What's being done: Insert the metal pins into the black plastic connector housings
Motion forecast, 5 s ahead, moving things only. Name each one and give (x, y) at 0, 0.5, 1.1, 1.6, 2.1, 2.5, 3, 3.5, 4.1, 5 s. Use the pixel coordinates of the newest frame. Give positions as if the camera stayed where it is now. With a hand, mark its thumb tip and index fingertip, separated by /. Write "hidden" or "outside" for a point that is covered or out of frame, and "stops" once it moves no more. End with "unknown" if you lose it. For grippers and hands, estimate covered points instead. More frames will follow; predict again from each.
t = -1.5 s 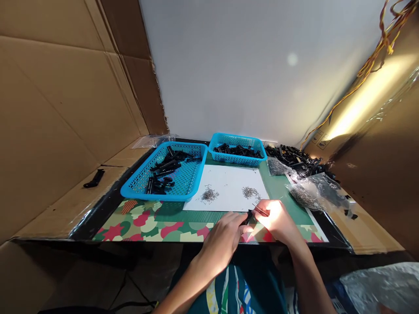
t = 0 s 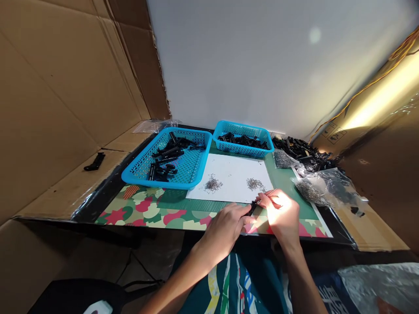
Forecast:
black plastic connector housing: (251, 208) (252, 209) (211, 184) (211, 184) (211, 184) (211, 184) (213, 184) (231, 195) (232, 189) (236, 199)
thin metal pick tool: (272, 201) (272, 203) (234, 179) (227, 178) (228, 179) (232, 180) (238, 181) hidden hidden hidden
left hand: (252, 213)/(256, 218) (247, 214)/(256, 217) (217, 195)/(223, 195) (216, 195)/(223, 196) (216, 195)/(222, 196) (216, 195)/(222, 196) (221, 195)/(225, 196) (230, 200)/(227, 210) (232, 203)/(240, 205) (232, 213)/(230, 195)
right hand: (260, 193)/(263, 201) (259, 194)/(263, 202) (231, 182)/(229, 186) (225, 184)/(224, 186) (224, 185)/(223, 187) (227, 185)/(226, 189) (228, 184)/(230, 189) (235, 202)/(226, 205) (249, 205)/(242, 206) (246, 216)/(237, 221)

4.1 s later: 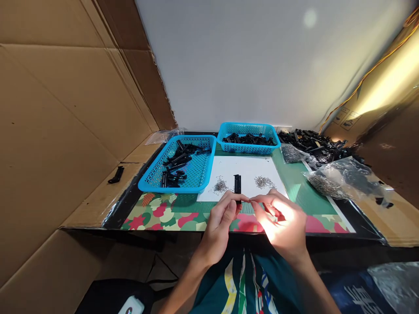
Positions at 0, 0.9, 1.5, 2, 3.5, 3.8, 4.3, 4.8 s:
black plastic connector housing: (238, 188) (243, 198) (246, 209) (239, 207) (236, 191) (265, 139) hidden hidden
left hand: (238, 202)/(247, 203) (240, 212)/(237, 195) (239, 205)/(242, 209) (236, 212)/(237, 210) (225, 197)/(224, 189) (186, 169)/(189, 165) (182, 171)/(181, 172) (173, 151)/(175, 150)
right hand: (255, 202)/(249, 205) (254, 214)/(246, 219) (255, 210)/(254, 219) (257, 203)/(245, 201) (243, 186)/(240, 187) (262, 137)/(264, 141) (262, 186)/(262, 190) (255, 197)/(255, 206)

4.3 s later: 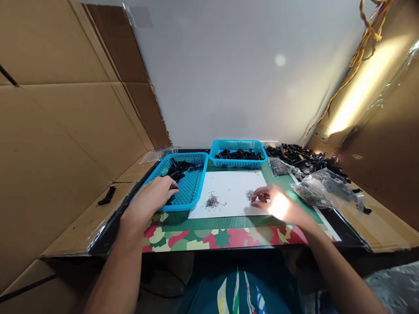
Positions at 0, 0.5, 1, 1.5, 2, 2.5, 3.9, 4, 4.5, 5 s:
black plastic connector housing: hidden (161, 171) (221, 216) (228, 217) (235, 222) (243, 220) (245, 225) stops
thin metal pick tool: hidden hidden (253, 212) (264, 213) (275, 214) (269, 220) (271, 225) (273, 219) (265, 214) (249, 198)
left hand: (177, 190)/(175, 191) (168, 172)/(170, 170) (234, 215)/(231, 215) (237, 214)/(232, 230) (238, 224)/(244, 217) (240, 225)/(246, 210) (244, 231)/(247, 227) (244, 231)/(248, 226) (244, 232)/(248, 229) (244, 230)/(248, 225)
right hand: (253, 201)/(254, 204) (247, 212)/(248, 221) (247, 215)/(250, 220) (244, 222)/(239, 229) (259, 209)/(261, 217) (256, 215)/(261, 226) (260, 221)/(257, 221) (265, 218)/(257, 216) (253, 208)/(253, 213) (252, 209)/(252, 213)

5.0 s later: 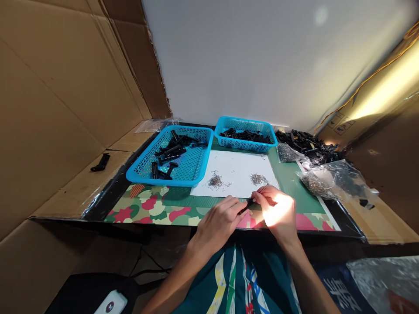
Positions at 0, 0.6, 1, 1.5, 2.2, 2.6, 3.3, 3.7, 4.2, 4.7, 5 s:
black plastic connector housing: (245, 206) (224, 184) (220, 179) (225, 182) (230, 186) (237, 192) (244, 198) (247, 202) (248, 200) (247, 200) (247, 207)
thin metal pick tool: (254, 181) (239, 166) (236, 170) (255, 195) hidden hidden (272, 209) (267, 212) (265, 212) (263, 212) hidden
left hand: (246, 212)/(250, 208) (219, 193)/(225, 189) (222, 193)/(231, 189) (230, 197)/(234, 193) (232, 199)/(238, 201) (236, 202)/(239, 212) (239, 209)/(244, 195) (231, 211)/(241, 213) (230, 212)/(242, 213) (227, 213)/(242, 213) (234, 211)/(245, 210)
right hand: (257, 193)/(256, 197) (235, 172)/(233, 172) (237, 174)/(237, 177) (234, 189)/(236, 198) (239, 194)/(235, 196) (241, 199)/(237, 202) (257, 206)/(261, 214) (252, 211)/(253, 219) (250, 212)/(251, 217) (247, 211)/(250, 219) (252, 210)/(251, 214)

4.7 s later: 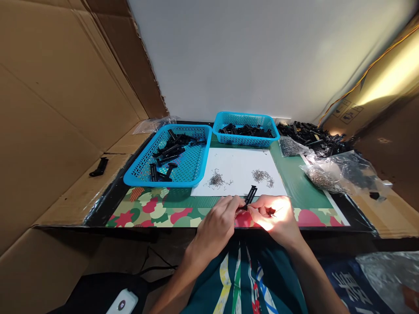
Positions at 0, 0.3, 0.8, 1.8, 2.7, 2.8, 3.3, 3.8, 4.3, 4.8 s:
black plastic connector housing: (249, 198) (249, 205) (248, 204) (244, 204) (231, 119) hidden hidden hidden hidden hidden
black plastic connector housing: hidden hidden hidden hidden hidden hidden hidden (167, 149) (189, 133) (250, 190)
thin metal pick tool: (266, 210) hidden hidden hidden (282, 187) (285, 186) (280, 185) (285, 181) stops
left hand: (229, 212)/(244, 211) (236, 209)/(248, 208) (242, 209)/(248, 205) (241, 208)/(248, 206) (235, 119)/(231, 118) (233, 119)/(228, 118) (170, 152)/(164, 150) (167, 148)/(168, 151) (190, 136)/(188, 138) (248, 193)/(246, 197)
right hand: (249, 210)/(253, 217) (255, 208)/(254, 212) (264, 194)/(253, 196) (245, 197)/(244, 204) (277, 184)/(269, 187) (278, 182)/(271, 186) (273, 183)/(276, 191) (280, 179)/(278, 187) (277, 179)/(277, 186) (279, 181)/(280, 187)

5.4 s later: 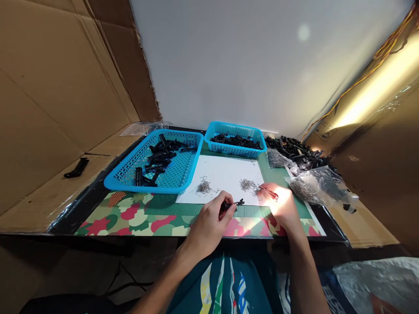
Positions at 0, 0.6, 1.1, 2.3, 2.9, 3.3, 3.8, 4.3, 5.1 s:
black plastic connector housing: (234, 205) (232, 202) (234, 196) (233, 193) (242, 202) (242, 208) stops
thin metal pick tool: (269, 192) (263, 190) (264, 189) (258, 202) (274, 204) (265, 207) (258, 209) (264, 191) (263, 200)
left hand: (234, 206)/(232, 209) (232, 202)/(231, 207) (232, 199)/(235, 200) (237, 198)/(238, 202) (234, 212)/(246, 203) (230, 215)/(246, 207) (235, 214)/(244, 209) (227, 211)/(242, 206) (229, 213)/(243, 208)
right hand: (261, 193)/(259, 192) (257, 189)/(253, 192) (255, 186)/(252, 190) (242, 198)/(237, 200) (259, 200)/(268, 211) (254, 203)/(266, 213) (250, 202)/(256, 214) (263, 190)/(251, 189) (253, 193)/(253, 201)

